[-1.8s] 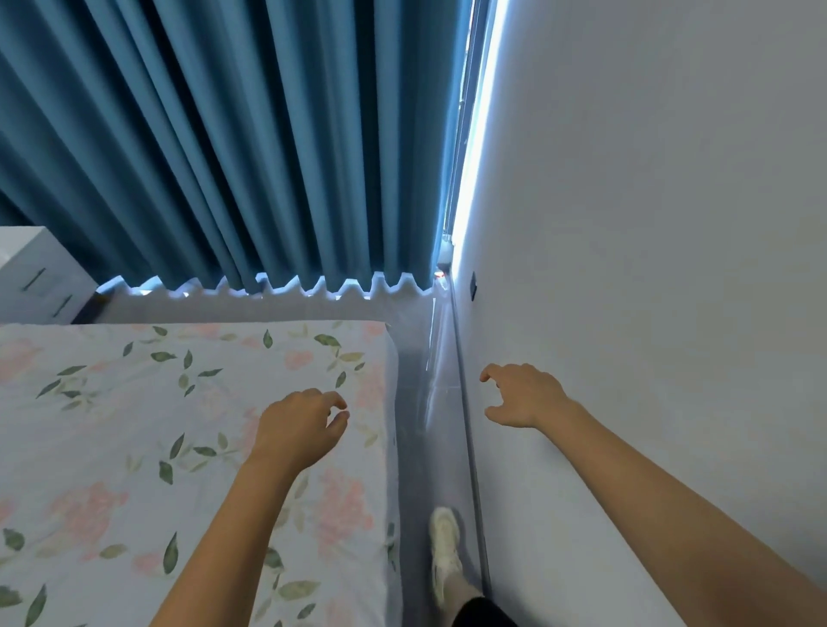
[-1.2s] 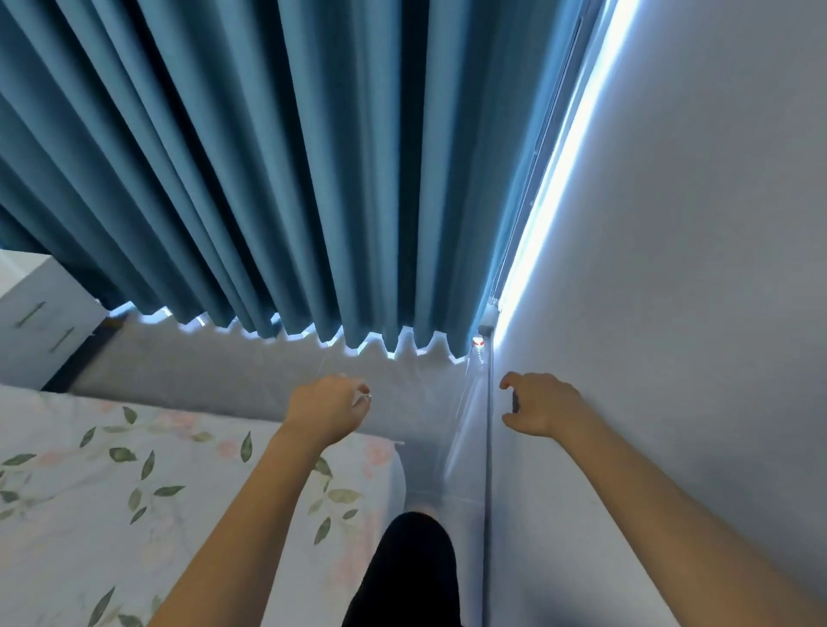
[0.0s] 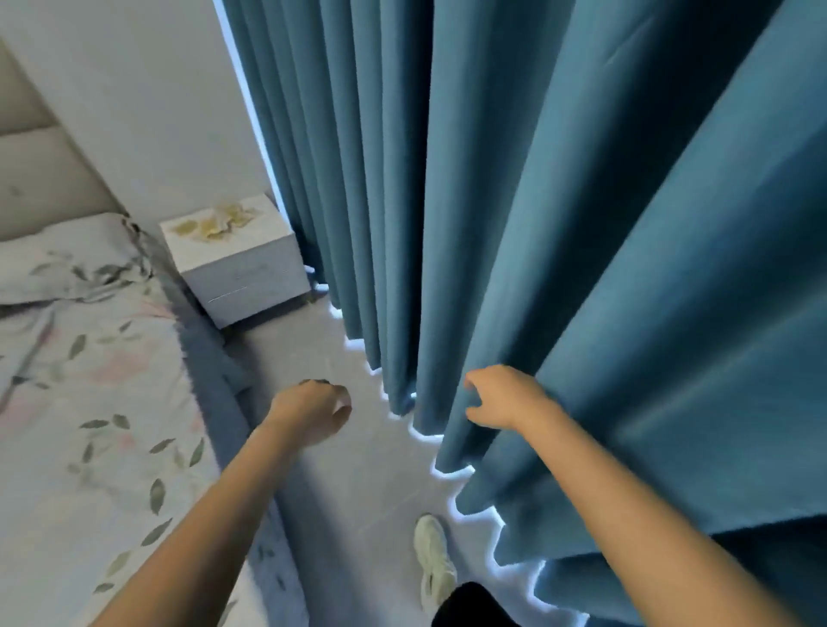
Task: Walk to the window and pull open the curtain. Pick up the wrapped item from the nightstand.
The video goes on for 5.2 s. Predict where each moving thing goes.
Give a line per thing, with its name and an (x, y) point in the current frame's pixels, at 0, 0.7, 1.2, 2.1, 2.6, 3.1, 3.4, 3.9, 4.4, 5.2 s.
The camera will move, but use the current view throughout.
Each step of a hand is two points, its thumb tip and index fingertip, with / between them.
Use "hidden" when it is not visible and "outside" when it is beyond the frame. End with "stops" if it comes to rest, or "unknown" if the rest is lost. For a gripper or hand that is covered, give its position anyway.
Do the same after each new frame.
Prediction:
yellow patterned packet: hidden (205, 218) (205, 218) (205, 222) (207, 217) (183, 231) (181, 225) hidden hidden hidden
yellow patterned packet: hidden hidden hidden hidden (202, 207) (209, 219) (200, 212) (178, 220) (177, 218) (167, 214)
packet with beige printed label: hidden hidden hidden hidden (198, 195) (198, 195) (198, 195) (204, 207) (210, 211) (210, 211)
left hand: (350, 404)/(352, 402) (185, 248)/(186, 260) (159, 187)/(166, 197) (181, 216)/(187, 216) (192, 209)/(187, 219) (177, 225)/(178, 218) (182, 211)/(187, 215) (181, 219)/(184, 221) (179, 216)/(184, 220) (168, 211)/(173, 216)
right hand: (472, 406)/(466, 385) (271, 215)/(266, 216) (218, 175)/(221, 177) (195, 218)/(214, 214) (200, 217)/(203, 216) (208, 222)/(221, 212) (205, 214)/(202, 213) (206, 217)/(222, 205) (213, 208)/(215, 204) (208, 199)/(211, 198)

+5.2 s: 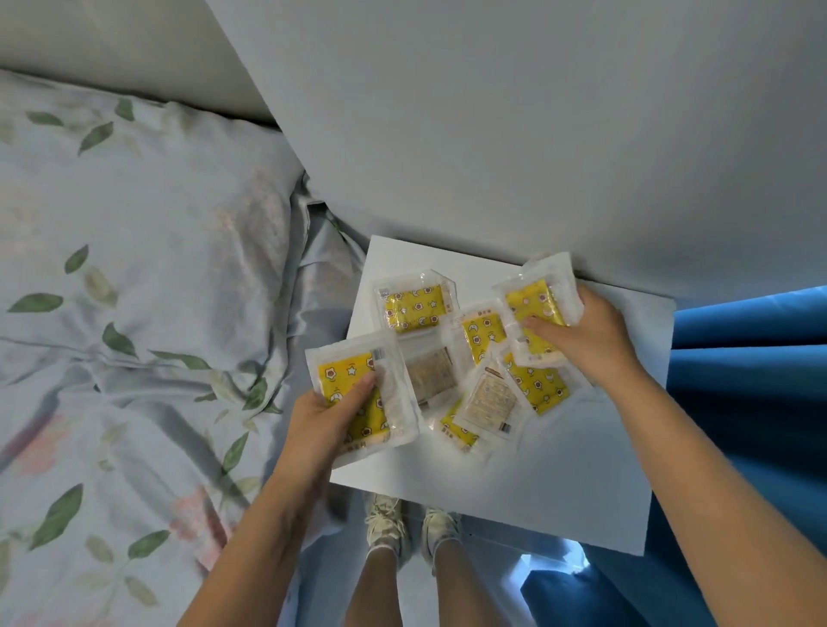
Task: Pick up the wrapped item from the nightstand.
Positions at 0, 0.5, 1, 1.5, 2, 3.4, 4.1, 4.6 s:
yellow patterned packet: (360, 398) (128, 587) hidden hidden hidden hidden hidden hidden
small stack of yellow packets: (541, 312) (446, 413) hidden hidden hidden hidden hidden hidden
left hand: (375, 375)/(382, 383) (139, 549)/(145, 558) unknown
right hand: (521, 317)/(534, 304) (397, 453)/(404, 412) unknown

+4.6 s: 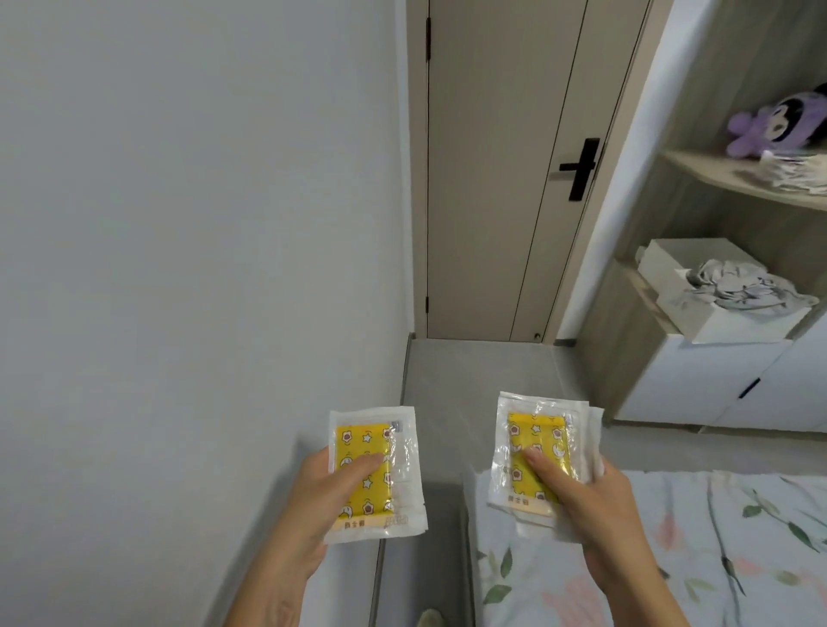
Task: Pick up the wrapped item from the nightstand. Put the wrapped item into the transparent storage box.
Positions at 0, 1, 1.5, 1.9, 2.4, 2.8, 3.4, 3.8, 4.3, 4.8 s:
yellow patterned packet: (373, 473) (449, 201) (546, 159) (633, 149) (723, 143) (783, 133) (790, 136) (818, 128) (799, 141) (803, 144)
small stack of yellow packets: (544, 462) (515, 187) (592, 148) (677, 146) (783, 130) outside outside outside stops
left hand: (381, 459)/(383, 453) (451, 202)/(453, 199) (551, 162)/(553, 161) (642, 151)/(643, 150) (731, 142)/(736, 140) (779, 139)/(786, 123) (791, 148)/(791, 132) (822, 132)/(822, 98) (795, 159)/(770, 136) (799, 145)/(788, 134)
right hand: (524, 459)/(536, 452) (512, 207)/(517, 211) (591, 170)/(596, 170) (676, 160)/(681, 164) (781, 130)/(790, 150) outside outside (809, 141)/(813, 134) (811, 136)/(808, 142) outside

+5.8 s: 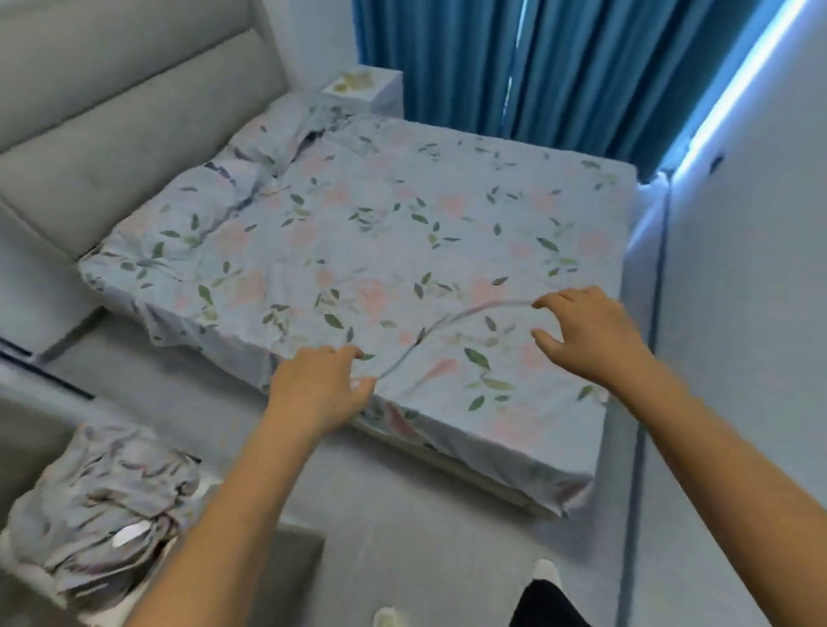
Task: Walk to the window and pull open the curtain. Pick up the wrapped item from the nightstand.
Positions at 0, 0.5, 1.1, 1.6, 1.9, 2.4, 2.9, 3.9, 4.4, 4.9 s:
left hand: (377, 368)/(362, 340) (755, 339)/(723, 311) (790, 228)/(765, 218) (746, 118)/(732, 117) (731, 93)/(720, 94) (733, 38)/(733, 42) (714, 13)/(713, 17) outside outside outside
right hand: (529, 324)/(531, 294) outside outside outside/(826, 115) (813, 87)/(807, 87) (793, 32)/(790, 32) (764, 11)/(759, 12) outside outside outside

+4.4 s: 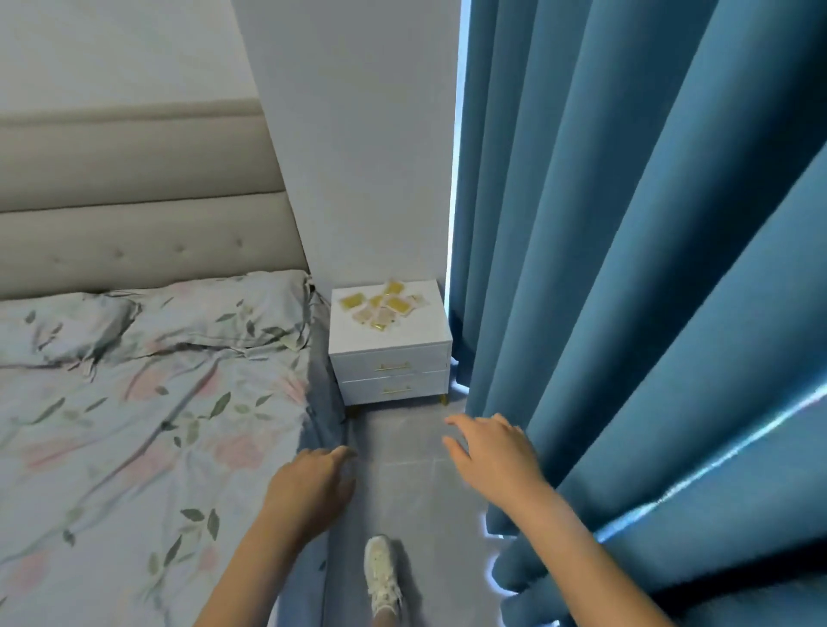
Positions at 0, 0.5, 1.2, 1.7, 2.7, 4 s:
packet with beige printed label: (385, 315) (385, 315) (385, 315) (385, 315) (375, 305) (353, 301)
yellow patterned packet: (398, 305) (398, 305) (398, 305) (396, 304) (352, 305) (335, 291)
left hand: (354, 473)/(358, 447) (341, 306)/(346, 299) (342, 295)/(343, 298) (359, 296)/(361, 297) (362, 294)/(362, 302) (351, 288)/(353, 292)
right hand: (449, 436)/(446, 417) (401, 297)/(401, 298) (399, 278)/(400, 277) (389, 304)/(397, 299) (370, 302)/(370, 298) (401, 290)/(409, 304)

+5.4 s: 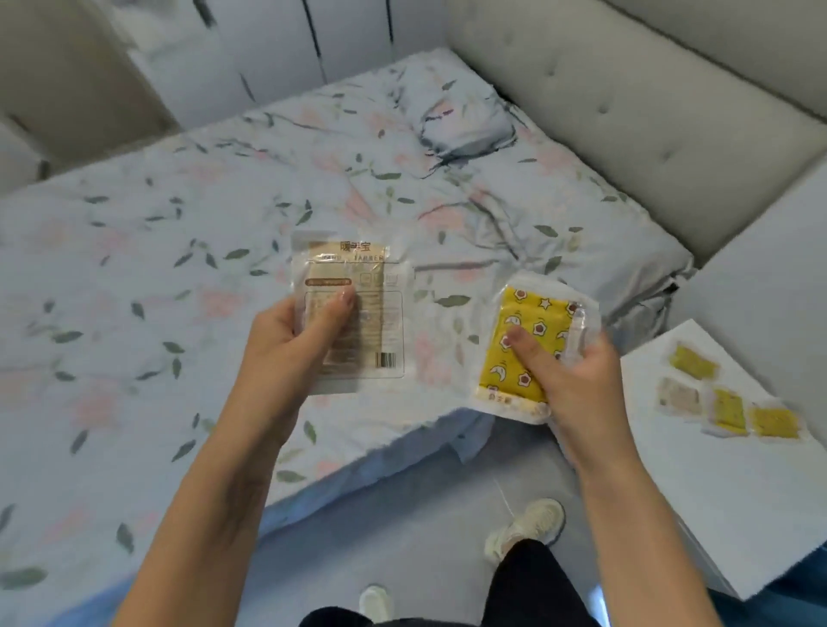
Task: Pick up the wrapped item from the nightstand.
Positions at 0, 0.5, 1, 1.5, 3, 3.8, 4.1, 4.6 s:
packet with beige printed label: (351, 314) outside outside outside outside outside outside outside
yellow packet with beige back: (534, 346) outside outside outside outside outside outside outside
left hand: (344, 294)/(359, 300) outside outside outside outside outside outside outside
right hand: (505, 335)/(519, 303) outside outside outside outside outside outside outside

